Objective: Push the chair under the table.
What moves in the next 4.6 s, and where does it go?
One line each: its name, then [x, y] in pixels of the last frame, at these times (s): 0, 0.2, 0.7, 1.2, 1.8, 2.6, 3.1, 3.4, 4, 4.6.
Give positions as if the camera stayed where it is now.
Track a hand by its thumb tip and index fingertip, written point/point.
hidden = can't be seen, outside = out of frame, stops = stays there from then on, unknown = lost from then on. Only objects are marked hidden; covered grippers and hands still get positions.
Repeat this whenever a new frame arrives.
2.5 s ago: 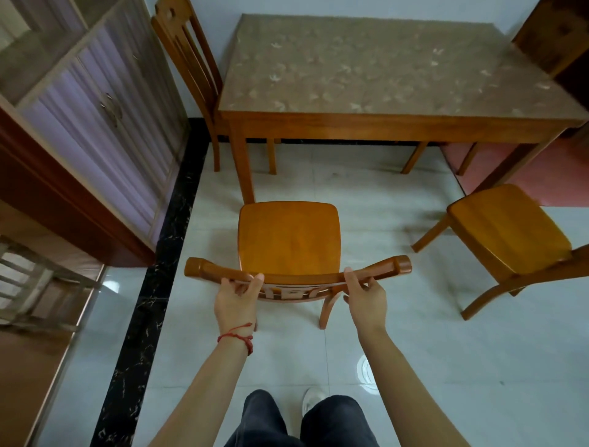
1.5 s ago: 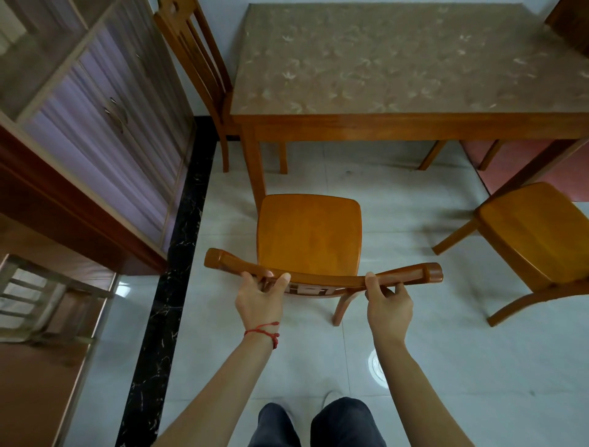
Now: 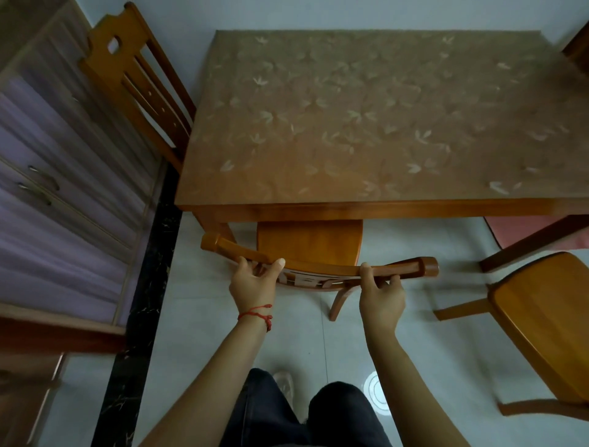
wooden dining chair: [310, 265] [312, 258] [323, 241] [329, 235] stops
left hand: [280, 258]/[264, 260] [287, 239]/[270, 245] [308, 207]/[290, 207] [327, 196]/[305, 198] [322, 203]/[298, 195] [397, 325]/[391, 302] outside outside outside outside
right hand: [367, 262]/[371, 270] [370, 243]/[374, 251] [383, 207]/[385, 217] [397, 192]/[398, 202] [401, 200]/[413, 199] [485, 410]/[531, 419] outside outside outside outside

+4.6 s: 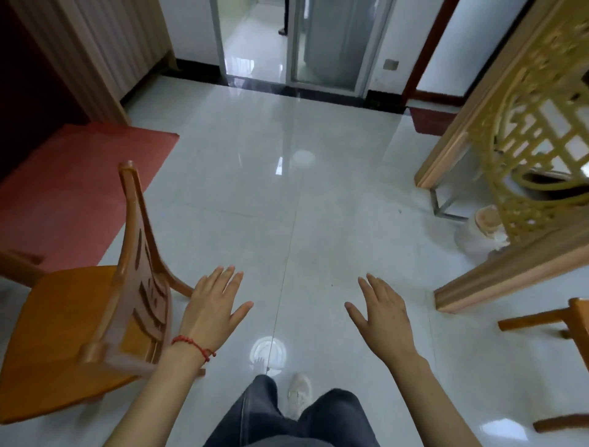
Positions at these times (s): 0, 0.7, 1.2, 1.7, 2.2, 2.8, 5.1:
wooden dining chair: [110, 318] [110, 318] [110, 318] [110, 318] [126, 309] [121, 314] outside
left hand: [251, 288]/[231, 289] [233, 190]/[219, 209] [212, 196]/[201, 228] [194, 242]/[188, 280] [102, 288]/[116, 292] [78, 307]/[89, 312] outside
right hand: [346, 300]/[361, 284] [290, 171]/[296, 167] [241, 152]/[239, 159] [195, 193]/[171, 188] [125, 190]/[135, 198] [99, 201]/[115, 204] outside

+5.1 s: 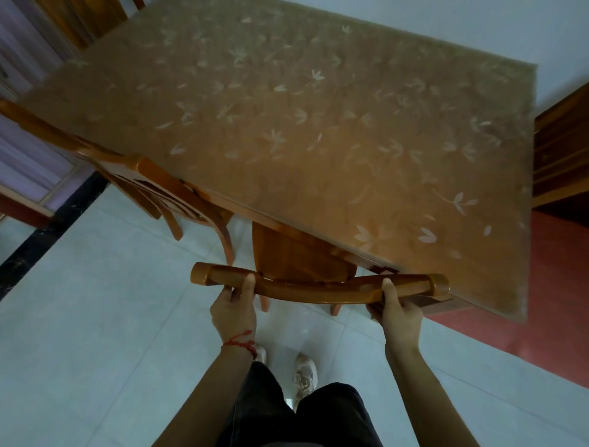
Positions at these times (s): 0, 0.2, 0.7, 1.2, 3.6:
wooden dining chair: [306, 279] [299, 276] [260, 260] [238, 249] [255, 231]
left hand: [249, 273]/[253, 289] [240, 268]/[242, 284] [199, 236]/[198, 251] [181, 216]/[178, 227] [188, 198]/[195, 207]
right hand: [386, 277]/[377, 293] [375, 277]/[369, 290] [321, 273]/[303, 291] [294, 264]/[273, 281] [300, 234]/[289, 255]

